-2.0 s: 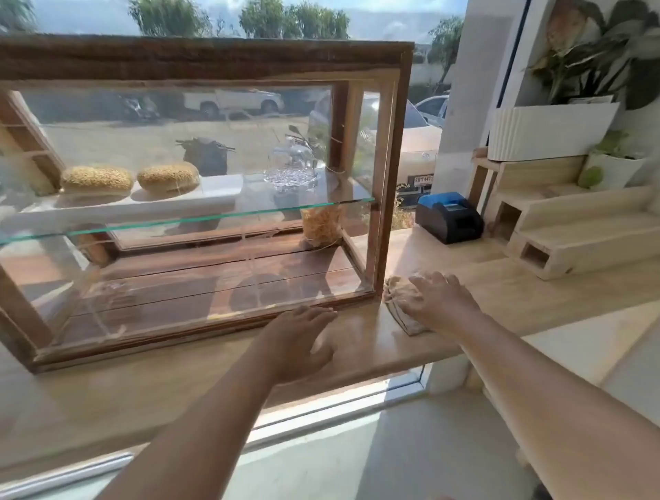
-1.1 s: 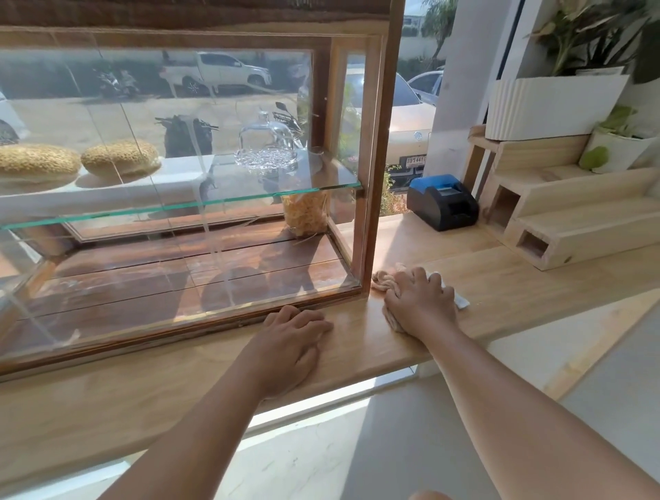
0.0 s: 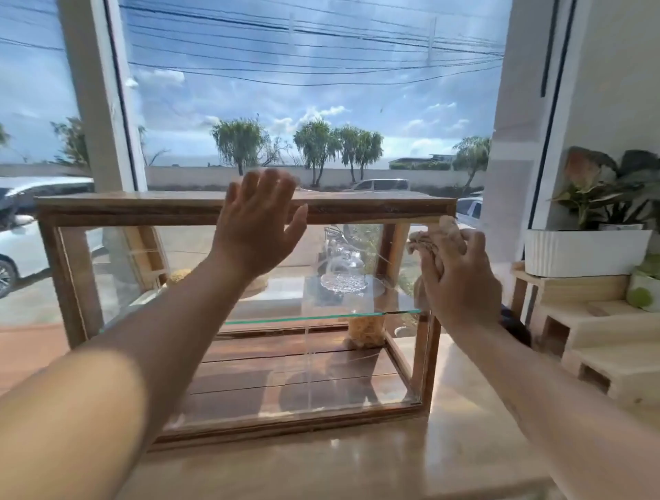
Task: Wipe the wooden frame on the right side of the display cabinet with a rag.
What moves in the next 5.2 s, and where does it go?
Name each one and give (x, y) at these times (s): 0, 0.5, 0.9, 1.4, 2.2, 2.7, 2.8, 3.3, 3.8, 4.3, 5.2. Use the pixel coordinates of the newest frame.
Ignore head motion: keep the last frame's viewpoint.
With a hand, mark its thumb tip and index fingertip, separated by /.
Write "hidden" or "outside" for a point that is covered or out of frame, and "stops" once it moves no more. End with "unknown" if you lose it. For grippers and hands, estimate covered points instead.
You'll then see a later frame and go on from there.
beige cleaning rag: (437, 243) (413, 235) (415, 244) (404, 250) (394, 248) (418, 261) (415, 270) (390, 241) (413, 255) (392, 248) (388, 259)
left hand: (301, 211)/(289, 189) (302, 220)/(267, 200) stops
right hand: (424, 250)/(434, 235) (402, 245)/(412, 241) (409, 256)/(416, 249) (397, 271)/(397, 263) (395, 261)/(396, 246) (417, 273)/(426, 264) (416, 284)/(425, 273) (386, 246)/(397, 239) (409, 259)/(420, 253) (392, 259)/(398, 250) (383, 276)/(385, 264)

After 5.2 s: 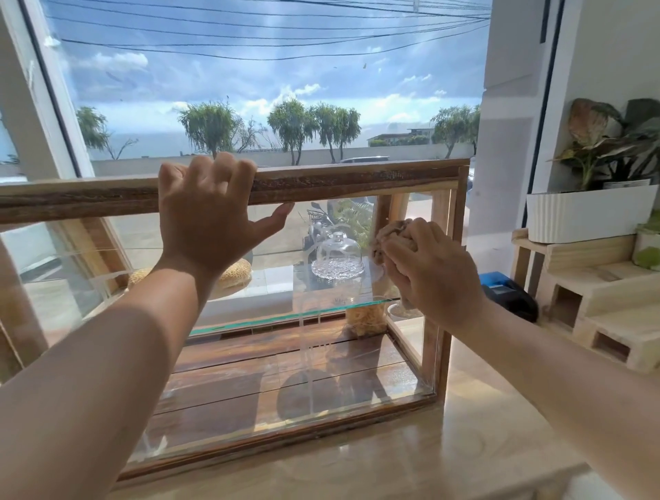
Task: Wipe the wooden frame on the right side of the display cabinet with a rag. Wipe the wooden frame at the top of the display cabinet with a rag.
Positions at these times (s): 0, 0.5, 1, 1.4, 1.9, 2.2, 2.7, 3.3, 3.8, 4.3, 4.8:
beige cleaning rag: (392, 237) (396, 238) (420, 249) (397, 267) (391, 214) (333, 224) (430, 220) (397, 214) (385, 221) (370, 270) (327, 268)
left hand: (286, 195)/(234, 173) (288, 195)/(236, 174) (287, 195)/(237, 172) (288, 195)/(234, 173) (286, 195)/(234, 175) (285, 195)/(235, 175) (286, 195)/(234, 175) (287, 196)/(235, 175) (288, 198)/(237, 177) (250, 244)/(259, 155) (251, 242)/(243, 163)
right hand: (387, 258)/(391, 243) (398, 259)/(399, 243) (423, 268)/(422, 252) (408, 293)/(397, 277) (384, 223)/(397, 206) (333, 232)/(335, 216) (428, 223)/(439, 205) (393, 217)/(404, 204) (379, 231)/(387, 220) (370, 279)/(375, 270) (329, 282)/(332, 275)

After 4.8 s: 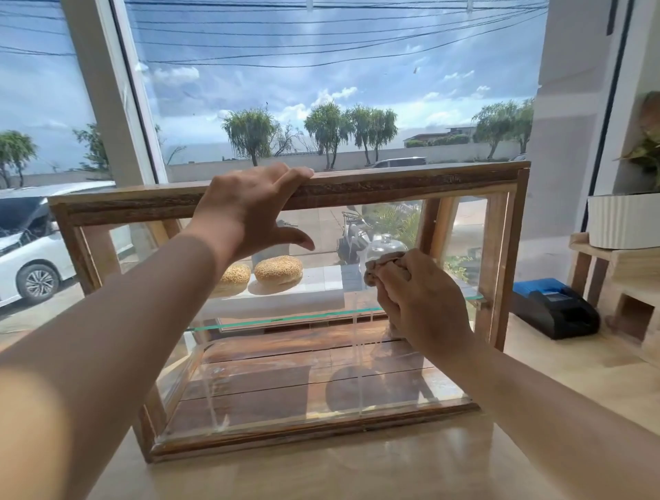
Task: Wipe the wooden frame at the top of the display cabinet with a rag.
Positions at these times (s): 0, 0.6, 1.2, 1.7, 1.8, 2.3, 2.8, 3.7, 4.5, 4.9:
beige cleaning rag: (382, 268) (367, 275) (362, 287) (356, 220) (401, 216) (461, 258) (326, 240) (473, 286) (370, 303) (470, 311)
left hand: (314, 242)/(308, 169) (318, 241)/(302, 170) (320, 241)/(303, 172) (312, 231)/(304, 169) stops
right hand: (383, 281)/(387, 274) (369, 289)/(370, 281) (366, 302)/(368, 294) (360, 228)/(363, 224) (402, 222)/(408, 219) (461, 253)/(475, 241) (327, 254)/(329, 246) (476, 294)/(491, 285) (381, 311)/(379, 306) (469, 319)/(484, 312)

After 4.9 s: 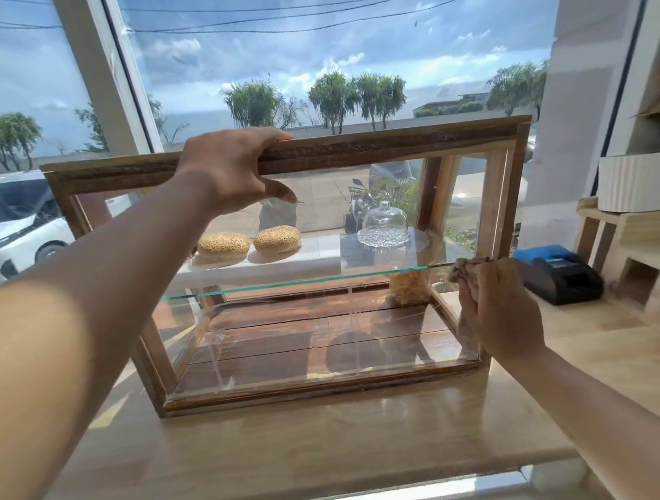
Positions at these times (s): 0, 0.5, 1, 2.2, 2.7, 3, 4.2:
beige cleaning rag: (466, 274) (321, 284) (455, 279) (421, 251) (409, 239) (407, 241) (404, 182)
left hand: (306, 191)/(295, 132) (303, 193)/(291, 129) (304, 191)/(292, 131) (304, 190)/(293, 134) (304, 191)/(291, 133) (303, 191)/(291, 132) (294, 174)/(292, 121)
right hand: (465, 283)/(480, 275) (326, 292)/(326, 295) (457, 293)/(465, 278) (420, 258)/(427, 250) (412, 247)/(417, 238) (410, 250)/(418, 240) (408, 199)/(404, 170)

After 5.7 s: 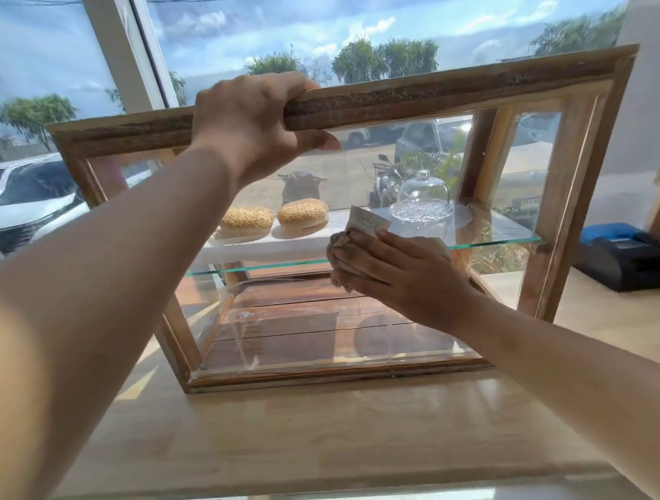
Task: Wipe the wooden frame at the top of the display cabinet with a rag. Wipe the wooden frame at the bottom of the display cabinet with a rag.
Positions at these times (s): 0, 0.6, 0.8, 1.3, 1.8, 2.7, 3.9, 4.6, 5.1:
beige cleaning rag: (361, 243) (360, 208) (354, 256) (379, 205) (445, 271) (338, 296) hidden hidden hidden
left hand: (343, 134)/(317, 92) (341, 131)/(319, 84) (341, 134)/(316, 92) (347, 128)/(293, 95) (349, 122)/(288, 98) (350, 121)/(283, 92) unknown
right hand: (364, 266)/(338, 258) (359, 241)/(336, 219) (356, 281)/(333, 271) (384, 225)/(362, 200) (453, 279)/(423, 275) (338, 311)/(319, 298) unknown

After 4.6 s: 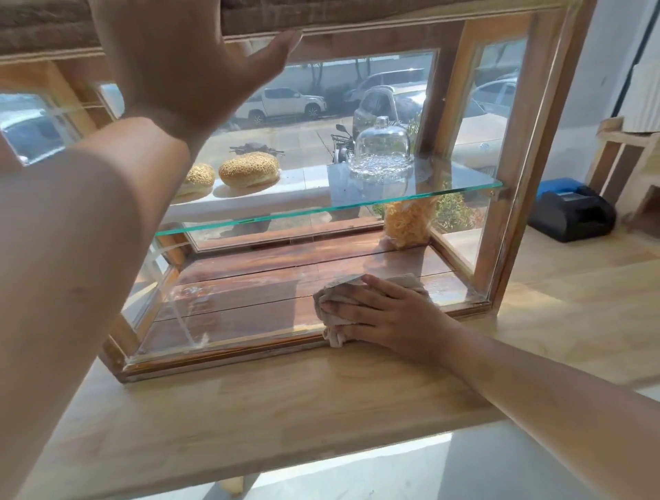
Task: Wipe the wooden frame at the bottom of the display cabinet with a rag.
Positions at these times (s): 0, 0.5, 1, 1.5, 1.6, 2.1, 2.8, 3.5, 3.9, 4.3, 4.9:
beige cleaning rag: hidden hidden (386, 310) (470, 303) (444, 307) (355, 342) (450, 294) (416, 216) (396, 303) (352, 267) (321, 231)

